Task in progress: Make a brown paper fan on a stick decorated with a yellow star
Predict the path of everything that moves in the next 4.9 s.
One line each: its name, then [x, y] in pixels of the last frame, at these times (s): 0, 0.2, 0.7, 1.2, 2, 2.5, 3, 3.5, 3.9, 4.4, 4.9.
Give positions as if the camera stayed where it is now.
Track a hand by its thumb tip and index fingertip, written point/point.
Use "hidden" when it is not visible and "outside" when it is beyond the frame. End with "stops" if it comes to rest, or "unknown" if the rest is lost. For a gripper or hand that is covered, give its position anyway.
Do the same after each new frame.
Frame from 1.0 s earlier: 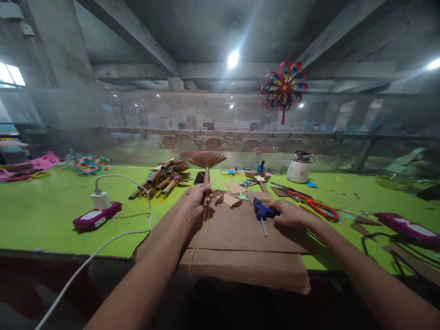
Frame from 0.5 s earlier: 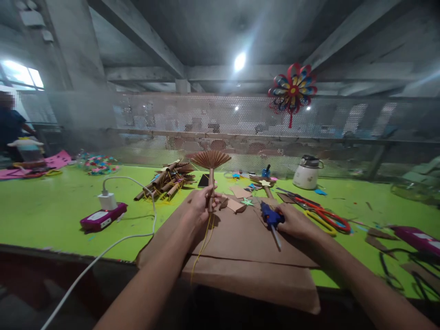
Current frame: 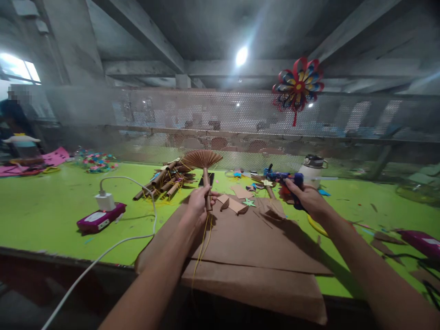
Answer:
brown pleated paper fan with yellow string: [206, 171] [207, 171] [215, 173] [220, 175] [216, 167] [217, 162] [220, 166] [233, 173] [232, 176] [232, 176] [227, 171]
blue hot glue gun: [286, 179] [281, 183] [312, 199] [303, 200] [290, 235] [288, 242] stops
brown paper fan with yellow star: [268, 185] [268, 185] [268, 185] [268, 185] [268, 185] [268, 185] [265, 177] [267, 174] [272, 175] [274, 181] [273, 178]
left hand: [211, 187]/[212, 189] [212, 186]/[212, 188] [218, 189]/[218, 191] [234, 199]/[231, 196] [234, 191]/[229, 187] [235, 188]/[227, 185] [236, 193]/[230, 190] [245, 201]/[239, 198] [244, 203]/[237, 199] [243, 205]/[237, 200] [242, 199]/[234, 196]
right hand: [282, 184]/[281, 194] [277, 185]/[282, 195] [308, 202]/[314, 216] [303, 205]/[297, 217] [291, 243]/[282, 231] [278, 205]/[281, 208] [273, 181]/[274, 183] [275, 176]/[278, 174] [282, 171]/[286, 169] [277, 185]/[285, 187] [280, 189]/[290, 190]

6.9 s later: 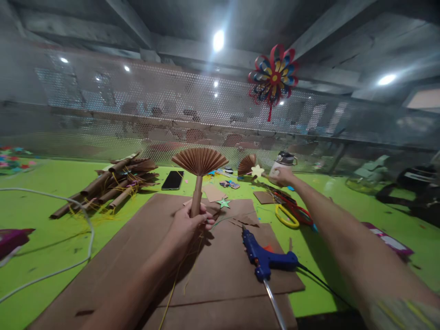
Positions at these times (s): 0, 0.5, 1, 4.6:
brown pleated paper fan with yellow string: [199, 180] [200, 179] [199, 179] [175, 173]
brown paper fan with yellow star: [257, 171] [258, 179] [256, 183] [256, 183]
left hand: [214, 215]/[205, 211] [213, 217]/[205, 210] [214, 218]/[206, 210] [199, 206]/[193, 205]
right hand: [272, 176]/[275, 171] [277, 201]/[285, 204] unknown

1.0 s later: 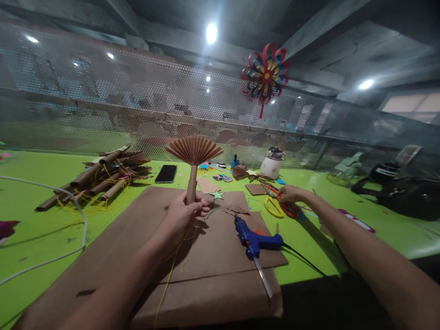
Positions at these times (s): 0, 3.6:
brown pleated paper fan with yellow string: [194, 170] [171, 164]
left hand: [208, 206]/[201, 199] [195, 194]/[188, 194]

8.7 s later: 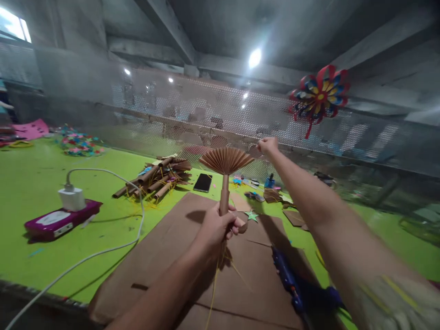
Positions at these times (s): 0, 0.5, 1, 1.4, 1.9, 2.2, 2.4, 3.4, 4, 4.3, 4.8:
brown pleated paper fan with yellow string: [225, 179] [227, 180] [238, 179] [236, 179] [220, 177] [225, 180] [224, 179] [233, 186] [234, 182] [224, 177] [249, 195]
blue hot glue gun: [294, 286] [294, 286] [294, 286] [294, 286] [294, 286] [295, 283] [300, 263] [279, 214] [274, 221] [276, 223] [263, 240]
left hand: [239, 214]/[233, 209] [239, 211]/[232, 208] [246, 210]/[244, 213] [240, 213]/[239, 211] [220, 200]/[222, 206] [224, 203]/[225, 211] [224, 205]/[226, 213] [229, 209]/[230, 218] [239, 230]/[242, 213] [232, 222]/[234, 210] [244, 230]/[241, 233]

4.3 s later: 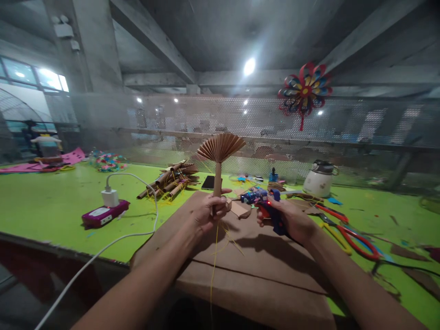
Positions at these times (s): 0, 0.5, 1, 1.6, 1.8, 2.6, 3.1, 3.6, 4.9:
brown pleated paper fan with yellow string: [219, 167] [240, 179] [241, 179] [246, 149] [241, 153] [236, 172] stops
blue hot glue gun: [264, 199] [256, 214] [256, 218] [256, 215] [254, 219] [269, 197] [266, 199] [288, 189] [270, 202]
left hand: [227, 201]/[230, 193] [237, 206]/[237, 210] [239, 212]/[237, 212] [241, 195]/[239, 195] [241, 190]/[230, 193] [234, 194]/[237, 205] [236, 201]/[234, 208] [233, 199]/[233, 207] [231, 195]/[230, 203]
right hand: [268, 199]/[260, 209] [257, 215]/[257, 230] [254, 220]/[257, 234] [256, 216]/[259, 231] [255, 218]/[260, 233] [271, 201]/[266, 215] [266, 202]/[262, 215] [276, 194]/[271, 192] [259, 209]/[261, 214]

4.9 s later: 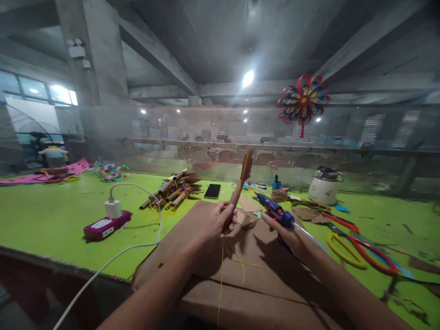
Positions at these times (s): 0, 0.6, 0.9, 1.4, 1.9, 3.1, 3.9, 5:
brown pleated paper fan with yellow string: [241, 184] [243, 184] [244, 185] [244, 187] [244, 187] [244, 185] [216, 187] [223, 186]
blue hot glue gun: [276, 211] [274, 213] [274, 213] [272, 215] [273, 214] [270, 217] [288, 227] [285, 240]
left hand: [236, 205]/[236, 212] [240, 210]/[241, 214] [240, 211]/[241, 216] [240, 212]/[241, 216] [241, 213]/[240, 216] [241, 212]/[240, 218] [223, 202]/[222, 206] [225, 205]/[225, 207]
right hand: [265, 218]/[268, 224] [267, 218]/[264, 228] [266, 216]/[266, 229] [265, 217]/[267, 230] [265, 216]/[271, 232] [262, 221]/[265, 227] [290, 240]/[292, 231] [266, 217]/[262, 220]

